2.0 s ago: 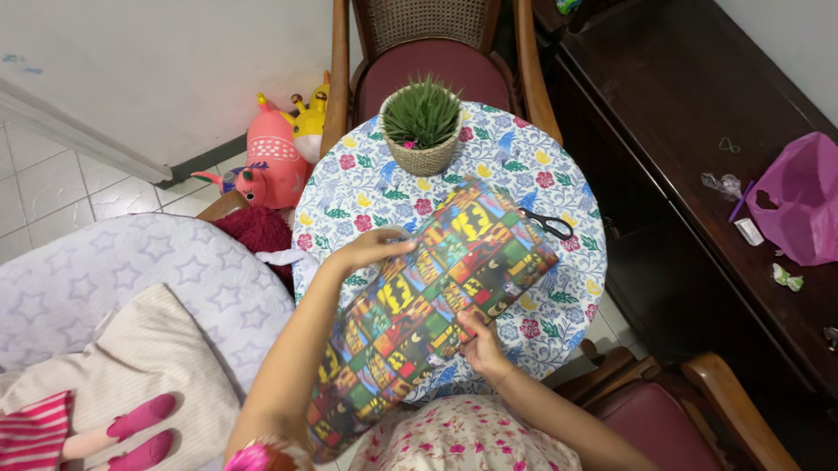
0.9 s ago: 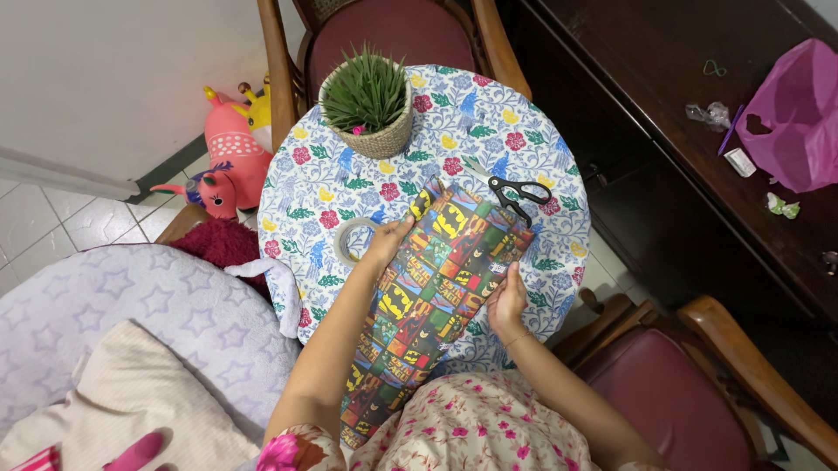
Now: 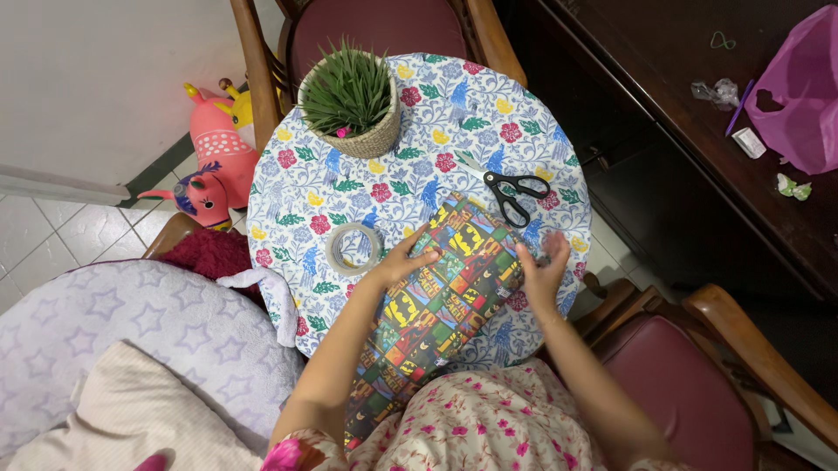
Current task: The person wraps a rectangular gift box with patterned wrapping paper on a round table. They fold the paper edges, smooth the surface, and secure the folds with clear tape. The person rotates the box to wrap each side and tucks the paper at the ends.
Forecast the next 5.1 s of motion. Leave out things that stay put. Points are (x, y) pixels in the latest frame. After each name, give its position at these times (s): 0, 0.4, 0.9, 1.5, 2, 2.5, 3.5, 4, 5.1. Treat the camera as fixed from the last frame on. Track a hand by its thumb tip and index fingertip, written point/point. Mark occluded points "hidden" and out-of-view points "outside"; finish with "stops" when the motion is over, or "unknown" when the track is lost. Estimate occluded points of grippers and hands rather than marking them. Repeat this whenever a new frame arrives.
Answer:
gift in Batman wrapping paper: (426, 314) (424, 316) (423, 319) (408, 324) (419, 316) (424, 316) (427, 312) (416, 309) (414, 324)
left hand: (435, 257)/(426, 225) (445, 279)/(432, 229) (445, 264)/(438, 257) (453, 264)/(442, 266) (445, 243)/(441, 234) (442, 257)/(442, 241) (449, 255)/(449, 233) (448, 243)/(447, 229) (442, 263)/(445, 231)
right hand: (518, 246)/(550, 232) (477, 233)/(486, 238) (487, 235)/(498, 231) (457, 291)/(463, 265) (481, 219)/(472, 238) (485, 200)/(487, 211) (487, 217)/(486, 223) (491, 262)/(495, 248) (489, 288)/(504, 256)

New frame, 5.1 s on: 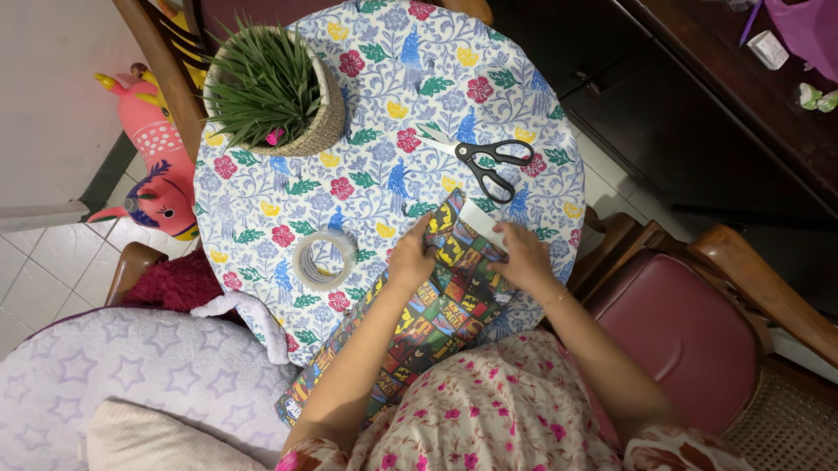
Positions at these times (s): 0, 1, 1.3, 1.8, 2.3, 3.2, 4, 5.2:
left hand: (431, 250)/(428, 213) (443, 253)/(432, 214) (447, 265)/(436, 220) (442, 250)/(435, 263) (452, 276)/(440, 263) (445, 281)/(441, 258) (446, 280)/(432, 272) (471, 279)/(463, 274)
right hand: (487, 266)/(497, 229) (496, 218)/(484, 227) (481, 229)/(466, 227) (485, 248)/(496, 258) (464, 278)/(466, 237) (486, 210)/(487, 218) (462, 309)/(467, 286) (503, 312)/(519, 299)

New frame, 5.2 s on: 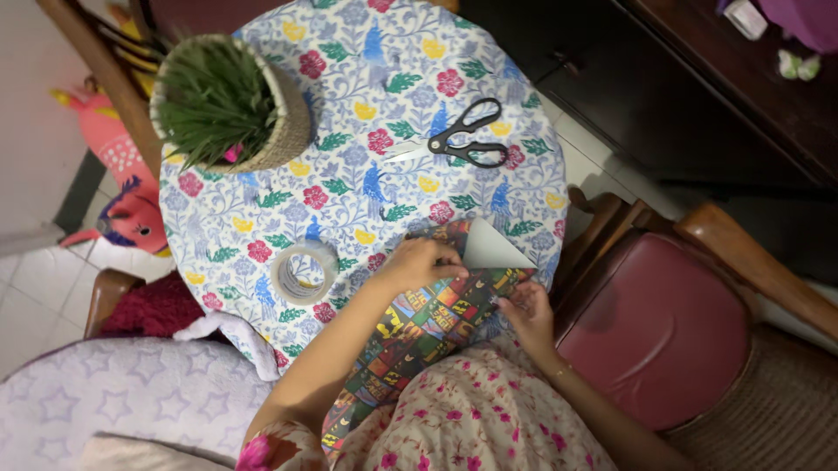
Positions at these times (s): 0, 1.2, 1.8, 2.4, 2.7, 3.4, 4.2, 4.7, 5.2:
gift in Batman wrapping paper: (406, 334) (375, 342) (392, 340) (365, 310) (364, 314) (361, 342) (405, 319) stops
left hand: (463, 276)/(456, 271) (452, 289)/(434, 276) (472, 300)/(452, 290) (494, 270)/(476, 258) (478, 249)/(479, 218) (417, 280)/(391, 274) (463, 262)/(455, 254) (477, 217)/(461, 240) (485, 214)/(470, 210)
right hand: (502, 303)/(518, 288) (451, 307)/(465, 274) (501, 284)/(502, 266) (451, 316)/(475, 277) (433, 325)/(447, 282) (439, 297)/(438, 266) (480, 256)/(477, 235) (485, 258)/(476, 230) (464, 283)/(451, 279)

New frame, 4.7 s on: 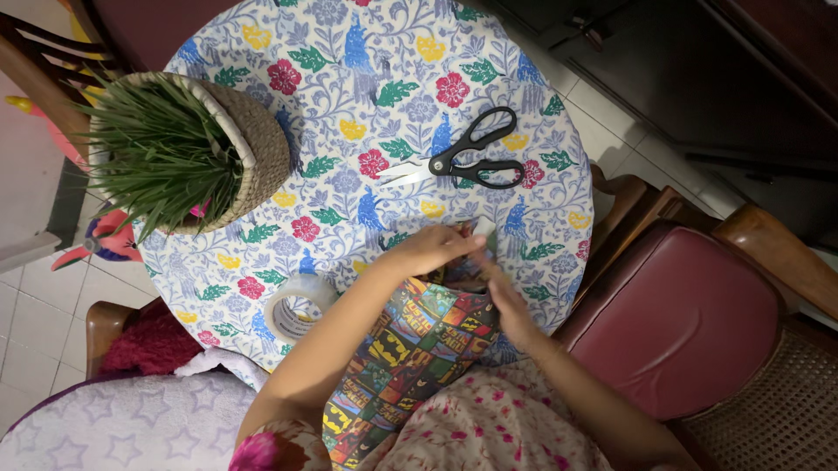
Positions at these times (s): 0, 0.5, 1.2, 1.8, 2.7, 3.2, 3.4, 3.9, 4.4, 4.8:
gift in Batman wrapping paper: (403, 360) (408, 362) (407, 360) (395, 363) (387, 364) (385, 369) (387, 366) (387, 363) (389, 368) (382, 376)
left hand: (477, 244)/(462, 263) (486, 242)/(469, 235) (486, 299)/(466, 283) (456, 309)/(433, 293) (453, 299)/(430, 284) (422, 310)/(393, 302) (420, 291)/(397, 293) (405, 297)/(392, 290) (411, 303)/(394, 292) (444, 310)/(433, 297)
right hand: (489, 281)/(477, 252) (468, 307)/(455, 299) (467, 306)/(464, 304) (476, 305)/(473, 310) (460, 292)/(460, 293) (445, 307)/(444, 305) (449, 291)/(446, 299) (464, 292)/(466, 296) (471, 319)/(482, 324) (450, 326)/(436, 303)

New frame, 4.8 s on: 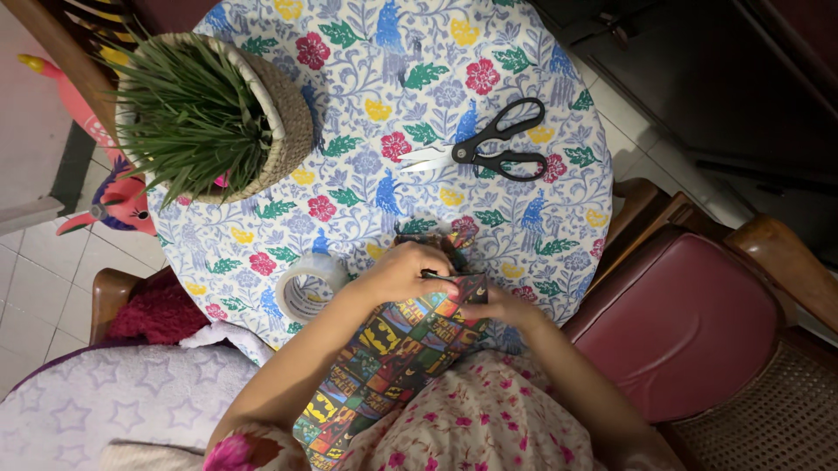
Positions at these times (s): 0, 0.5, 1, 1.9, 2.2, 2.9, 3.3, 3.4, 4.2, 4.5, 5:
gift in Batman wrapping paper: (390, 358) (398, 356) (401, 358) (397, 359) (400, 357) (400, 353) (404, 352) (405, 353) (402, 330) (408, 324) (409, 325)
left hand: (456, 296)/(445, 283) (466, 313)/(423, 290) (473, 310)/(472, 265) (462, 317)/(433, 284) (461, 318)/(423, 287) (463, 320)/(418, 287) (464, 319)/(422, 286) (464, 320)/(424, 286) (412, 236)/(404, 217) (441, 216)/(407, 191) (403, 233)/(399, 217)
right hand: (460, 314)/(447, 290) (484, 289)/(467, 260) (474, 241)/(476, 233) (473, 275)/(469, 260) (481, 271)/(459, 250) (466, 234)/(523, 184) (471, 287)/(438, 264) (459, 278)/(431, 253) (488, 247)/(460, 213) (461, 237)/(465, 191) (501, 256)/(477, 221)

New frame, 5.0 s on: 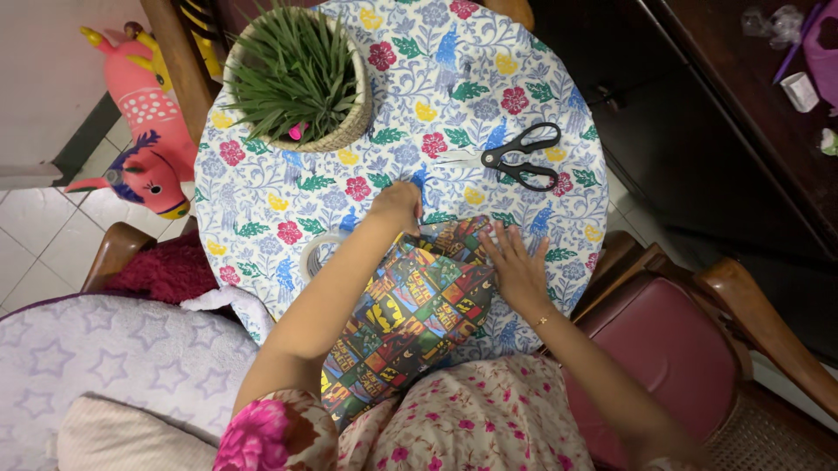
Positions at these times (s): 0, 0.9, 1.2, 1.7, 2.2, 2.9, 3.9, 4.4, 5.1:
left hand: (414, 235)/(413, 219) (430, 238)/(414, 230) (469, 287)/(482, 268) (456, 273)/(438, 259) (450, 272)/(430, 261) (439, 239)/(428, 226) (445, 275)/(429, 266) (445, 269)/(424, 264) (466, 284)/(449, 265)
right hand: (498, 269)/(485, 232) (480, 277)/(480, 288) (478, 272)/(479, 285) (478, 303)/(481, 314) (480, 292)/(482, 301) (462, 296)/(463, 271) (479, 311)/(475, 310) (477, 303)/(481, 321) (475, 291)/(469, 293)

